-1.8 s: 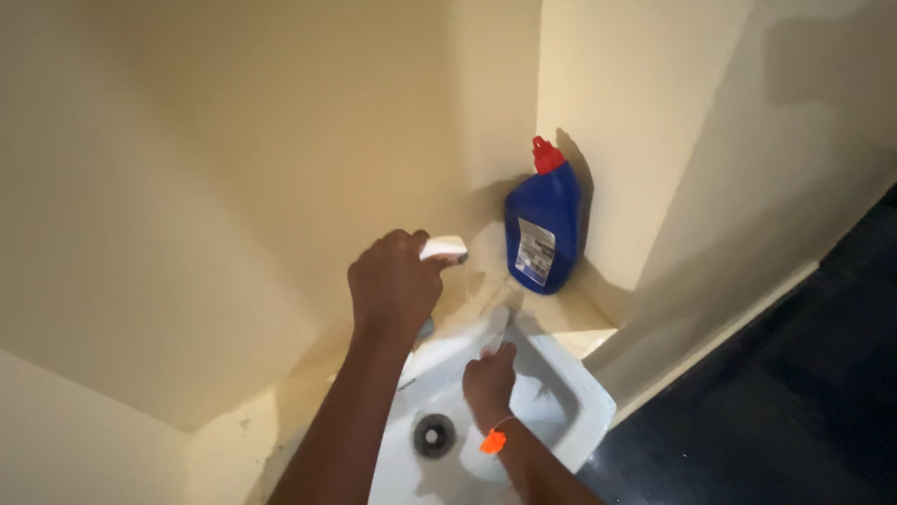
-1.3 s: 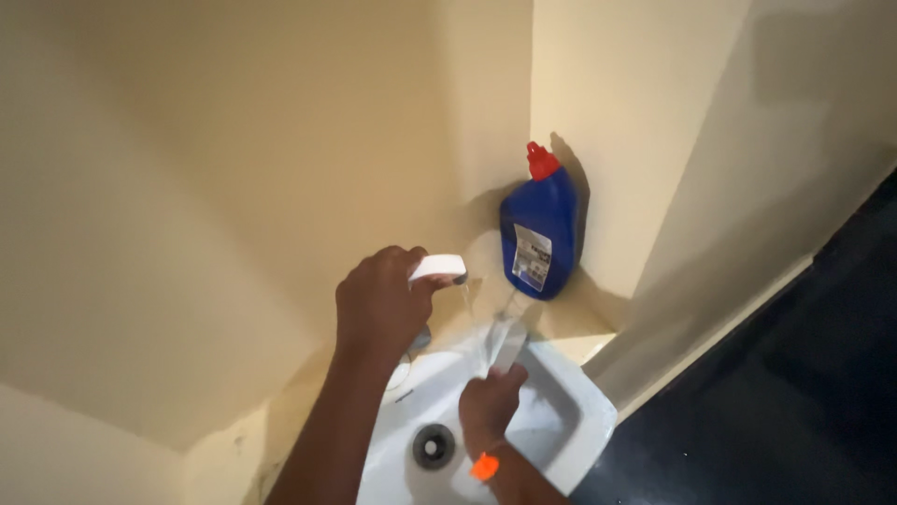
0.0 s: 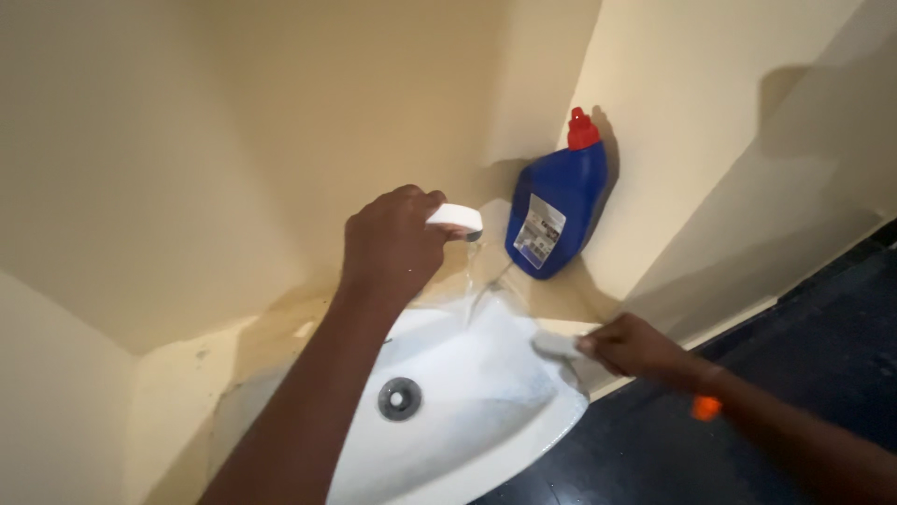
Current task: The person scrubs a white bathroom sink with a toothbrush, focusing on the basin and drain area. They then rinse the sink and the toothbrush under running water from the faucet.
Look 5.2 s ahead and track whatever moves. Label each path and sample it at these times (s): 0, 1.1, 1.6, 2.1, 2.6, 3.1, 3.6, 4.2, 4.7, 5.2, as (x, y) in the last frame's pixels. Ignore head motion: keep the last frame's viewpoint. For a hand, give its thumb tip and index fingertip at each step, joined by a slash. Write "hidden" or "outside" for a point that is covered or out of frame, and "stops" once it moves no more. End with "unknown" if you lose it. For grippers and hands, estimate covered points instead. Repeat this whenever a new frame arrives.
white scrubbing toothbrush: (563, 346) (589, 391) (563, 383) (509, 316) (535, 366) (494, 431) (386, 495) (425, 389) (422, 351) (400, 354)
white curved faucet spout: (442, 216) (445, 213) (438, 218) (433, 232) (453, 234) (436, 260) (443, 254) (429, 270) (444, 252) (442, 238)
left hand: (462, 230)/(443, 205) (464, 231)/(447, 211) (465, 232)/(444, 204) (449, 254)/(441, 220) (453, 257)/(446, 224) (427, 295)/(443, 259) (436, 288)/(443, 255) (447, 263)/(431, 275) (461, 263)/(429, 257) (451, 251)/(424, 250)
right hand: (581, 342)/(579, 346) (614, 401)/(604, 397) (585, 390)/(582, 382) (536, 327)/(529, 325) (535, 366)/(540, 363) (509, 400)/(515, 398) (414, 466)/(412, 471) (428, 383)/(457, 404) (428, 354)/(430, 349) (430, 344)/(431, 339)

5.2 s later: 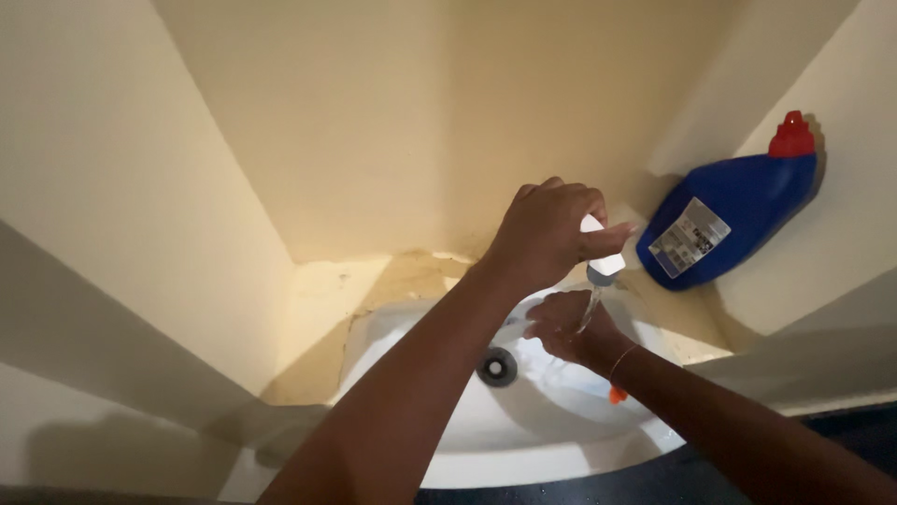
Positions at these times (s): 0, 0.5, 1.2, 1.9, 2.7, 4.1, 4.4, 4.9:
white scrubbing toothbrush: (517, 330) hidden hidden (623, 419) (617, 359) (602, 413) (518, 394) (582, 382)
white curved faucet spout: (591, 227) (599, 229) (602, 224) (604, 231) (561, 213) stops
left hand: (630, 243)/(594, 234) (639, 245)/(599, 233) (640, 239)/(605, 229) (634, 240)/(601, 232) (374, 305)/(362, 266) (389, 327)/(363, 277) stops
right hand: (551, 330)/(552, 324) (565, 324)/(574, 320) (521, 331)/(526, 321) (599, 389)/(626, 394) (643, 360)/(638, 356) (594, 404)/(597, 410) (515, 404)/(549, 400) (580, 374)/(589, 375)

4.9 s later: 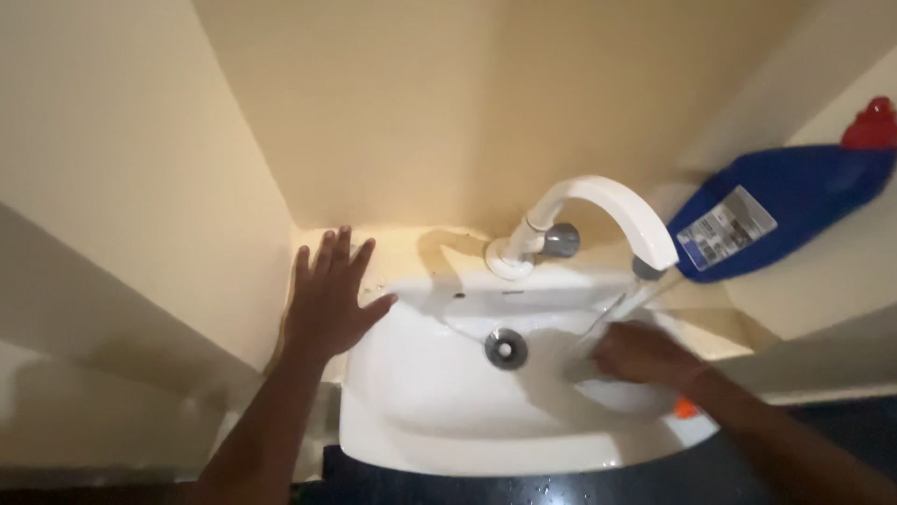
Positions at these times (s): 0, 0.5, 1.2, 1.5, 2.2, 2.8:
white scrubbing toothbrush: (583, 368) (587, 354) (429, 392) (561, 350) (516, 340) (572, 345)
left hand: (391, 299)/(366, 241) (391, 302)/(364, 242) (394, 301)/(369, 243) (395, 300)/(370, 241) (387, 288)/(371, 255) (582, 339)/(572, 310)
right hand: (582, 360)/(590, 361) (582, 358)/(577, 366) (464, 398)/(470, 406) (561, 357)/(558, 363) (514, 355)/(522, 361) (563, 356)/(567, 353)

